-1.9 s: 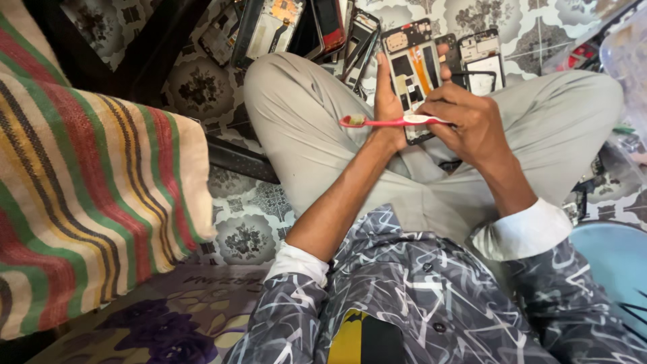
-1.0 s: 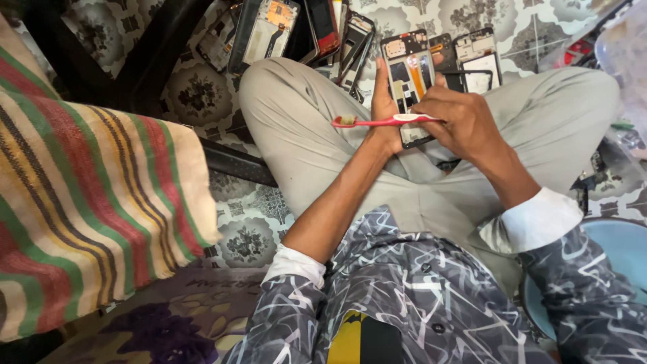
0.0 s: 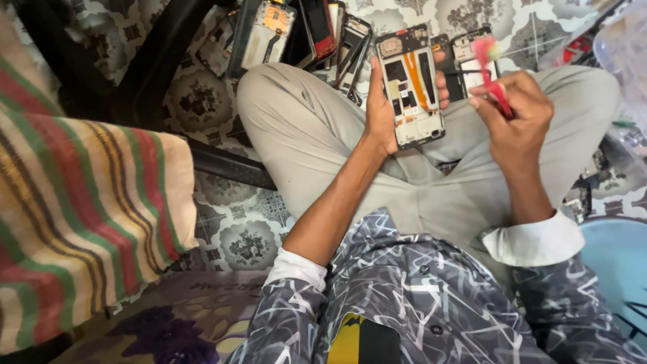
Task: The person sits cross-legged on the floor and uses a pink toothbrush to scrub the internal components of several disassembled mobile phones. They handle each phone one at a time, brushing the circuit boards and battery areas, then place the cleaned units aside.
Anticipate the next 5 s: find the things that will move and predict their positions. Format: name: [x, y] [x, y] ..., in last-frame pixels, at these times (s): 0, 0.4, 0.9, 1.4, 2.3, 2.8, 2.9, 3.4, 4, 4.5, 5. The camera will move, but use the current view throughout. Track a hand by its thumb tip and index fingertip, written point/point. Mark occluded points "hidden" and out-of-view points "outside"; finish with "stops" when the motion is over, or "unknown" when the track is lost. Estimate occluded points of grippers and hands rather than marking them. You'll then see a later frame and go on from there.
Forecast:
pink toothbrush: [491, 81] [414, 114] [401, 124] [394, 137] [511, 54] [534, 37] [549, 35] [598, 32] [528, 1] [478, 29] [482, 26]
phone chassis with orange ribbon cables: [410, 87] [412, 88] [415, 89] [424, 91] [382, 67] [250, 15] [229, 6] [252, 40] [261, 35] [255, 35] [255, 35]
left hand: [369, 57]/[441, 55] [370, 59]/[441, 57] [374, 59]/[443, 59] [392, 60]/[450, 69] [330, 43]/[398, 27] outside outside [249, 37]/[242, 30] [254, 5]/outside outside outside
right hand: [474, 99]/[478, 96] [441, 117]/[436, 104] [432, 123]/[431, 110] [435, 136]/[435, 119] [492, 83]/[493, 87] [503, 79]/[503, 81] [511, 77]/[511, 80] [541, 73]/[527, 74] [503, 30]/[507, 27] [465, 66]/[497, 43] [461, 65]/[490, 51]

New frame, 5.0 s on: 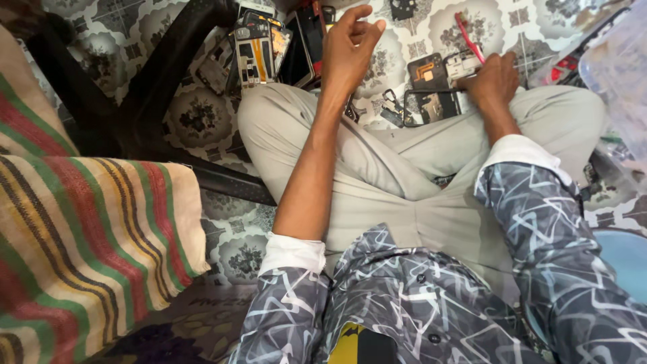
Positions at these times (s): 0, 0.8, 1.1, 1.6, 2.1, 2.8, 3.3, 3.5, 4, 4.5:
pink toothbrush: [474, 47] [544, 5] [515, 11] [574, 37] [563, 101] [549, 92] [559, 70] [590, 71] [486, 81] [466, 79]
white phone chassis with black ribbon cable: [464, 73] [471, 29] [451, 58] [460, 63] [469, 84] [461, 88] [453, 84] [459, 80] [460, 84] [454, 89]
white phone battery with black edges: hidden [465, 36] [444, 76] [452, 80] [459, 97] [452, 102] [446, 96] [452, 94] [451, 97] [445, 102]
hollow black phone bezel: [438, 106] [418, 100] [392, 130] stops
left hand: [384, 24]/[370, 8] [418, 34]/[417, 16] [429, 44]/[458, 63] [428, 43]/[474, 64] [441, 61]/[474, 94] [442, 66]/[467, 99] [431, 63]/[454, 89] [434, 56]/[467, 87] [437, 61]/[465, 95] [435, 66]/[457, 98]
right hand: [455, 83]/[483, 70] [506, 7]/outside [469, 33]/[482, 29] [557, 50]/[539, 43] [508, 76]/[506, 72] [491, 77]/[490, 75] [488, 93]/[478, 96] [539, 86]/[531, 80] [491, 90]/[492, 79] [470, 97]/[480, 87]

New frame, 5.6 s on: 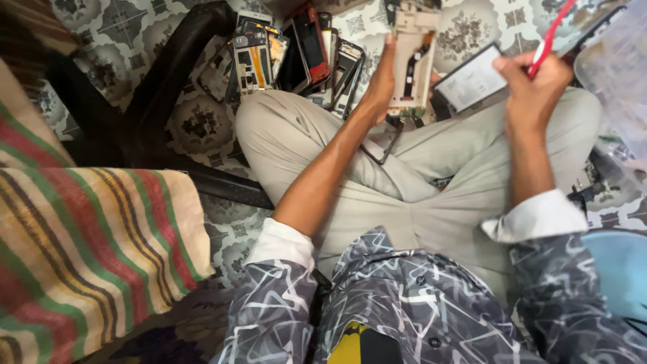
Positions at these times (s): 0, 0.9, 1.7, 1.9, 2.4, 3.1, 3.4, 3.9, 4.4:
pink toothbrush: [551, 35] [481, 37] [417, 111] [417, 111] [417, 116] [405, 119] [400, 107] [386, 75] [404, 52]
white phone chassis with black ribbon cable: [413, 59] [392, 39] [364, 38] [363, 38] [370, 39] [366, 38] [376, 40] [385, 48] [403, 55]
white phone battery with black edges: [472, 79] [445, 66] stops
left hand: [387, 39]/[426, 51] [357, 26]/[415, 34] [317, 30]/[377, 2] [314, 32]/outside [322, 30]/[382, 1] [322, 32]/[378, 9] [333, 34]/[392, 12] [344, 35]/[403, 16] [373, 44]/[423, 29]
right hand: [498, 65]/[510, 70] [479, 70]/[473, 67] [427, 139]/[426, 116] [424, 140]/[423, 118] [425, 140]/[424, 118] [418, 144]/[416, 123] [415, 135]/[413, 113] [401, 109]/[399, 85] [415, 91]/[418, 64]

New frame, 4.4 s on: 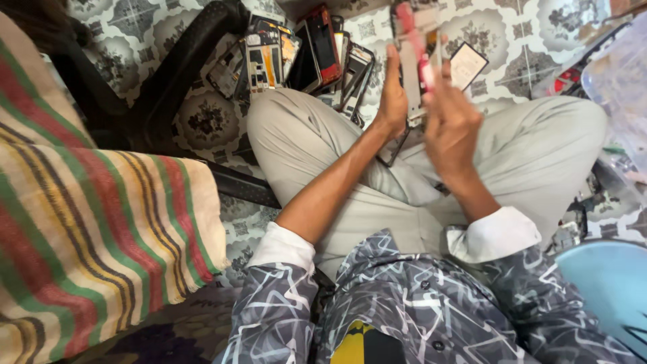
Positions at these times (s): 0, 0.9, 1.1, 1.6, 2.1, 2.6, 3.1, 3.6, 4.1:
pink toothbrush: [421, 57] [439, 68] [434, 66] [436, 67] [455, 73] [449, 116] [451, 130] [443, 107] [445, 115]
white phone chassis with black ribbon cable: [417, 61] [416, 74] [420, 71] [424, 70] [423, 74] [416, 64] [406, 64] [398, 61] [391, 59]
left hand: [388, 49]/[437, 37] [387, 66]/[436, 57] [392, 62]/[432, 52] [395, 61]/[440, 56] [388, 57]/[446, 59] [376, 54]/[439, 41] [370, 53]/[432, 40] [359, 53]/[418, 38] [346, 53]/[407, 32]
right hand: [430, 95]/[434, 69] [457, 96]/[455, 90] [454, 100]/[455, 78] [450, 103]/[452, 86] [464, 110]/[467, 86] [458, 147]/[461, 123] [461, 162]/[464, 137] [453, 142]/[455, 116] [454, 154]/[452, 138]

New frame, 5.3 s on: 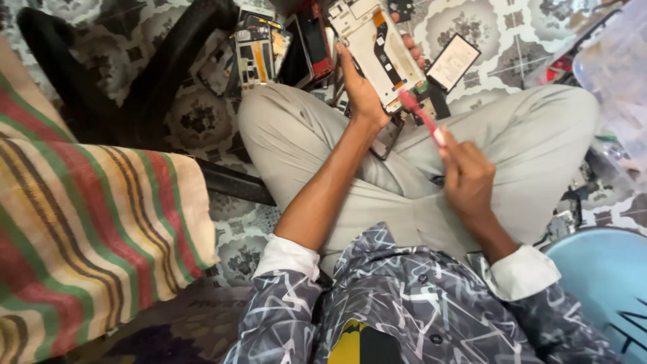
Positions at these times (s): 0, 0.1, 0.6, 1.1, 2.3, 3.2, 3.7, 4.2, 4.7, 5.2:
pink toothbrush: [430, 124] [443, 111] [434, 90] [439, 89] [445, 66] [473, 54] [457, 68] [460, 68] [465, 64] [501, 49]
white phone chassis with black ribbon cable: [379, 53] [383, 49] [393, 56] [397, 59] [427, 77] [435, 80] [424, 75] [427, 75] [425, 77] [437, 80]
left hand: [336, 46]/[397, 19] [333, 45]/[395, 19] [352, 44]/[413, 24] [362, 49]/[422, 37] [401, 57]/[453, 67] [404, 59]/[454, 77] [397, 56]/[446, 67] [398, 55]/[451, 71] [395, 53]/[452, 66] [403, 56]/[456, 76]
right hand: [446, 150]/[446, 128] [451, 147]/[450, 126] [446, 124]/[449, 101] [450, 120]/[454, 98] [472, 100]/[471, 86] [478, 98]/[477, 79] [467, 104]/[472, 82] [473, 104]/[475, 85] [476, 99]/[486, 74] [509, 85]/[506, 74]

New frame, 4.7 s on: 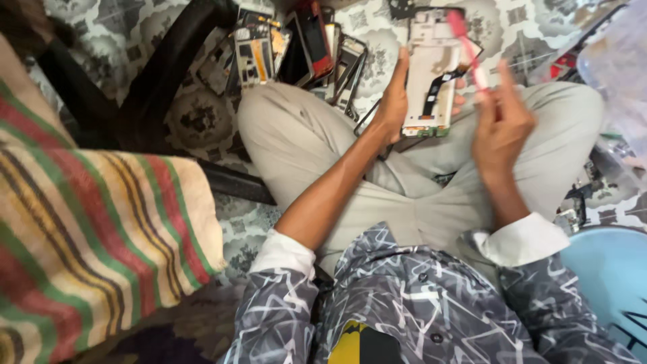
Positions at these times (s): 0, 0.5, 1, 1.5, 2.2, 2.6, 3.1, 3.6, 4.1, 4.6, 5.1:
pink toothbrush: [473, 59] [511, 44] [510, 54] [505, 68] [509, 71] [512, 70] [513, 69] [491, 99] [459, 135] [463, 129] [457, 118]
white phone chassis with black ribbon cable: [432, 73] [444, 75] [448, 75] [445, 76] [445, 74] [443, 79] [439, 80] [437, 75] [428, 67] [431, 70] [425, 65]
left hand: [401, 48]/[459, 61] [409, 51]/[463, 72] [416, 49]/[467, 75] [415, 48]/[465, 74] [416, 48]/[464, 78] [419, 47]/[467, 76] [417, 46]/[466, 79] [410, 43]/[459, 74] [400, 37]/[451, 62] [404, 36]/[455, 59] [395, 35]/[450, 53]
right hand: [484, 95]/[494, 69] [519, 80]/[515, 69] [522, 91]/[518, 78] [524, 110]/[519, 104] [535, 106]/[536, 89] [530, 104]/[530, 85] [526, 107]/[527, 88] [508, 127]/[509, 112] [482, 155]/[482, 140] [483, 148]/[484, 130] [475, 148]/[471, 142]

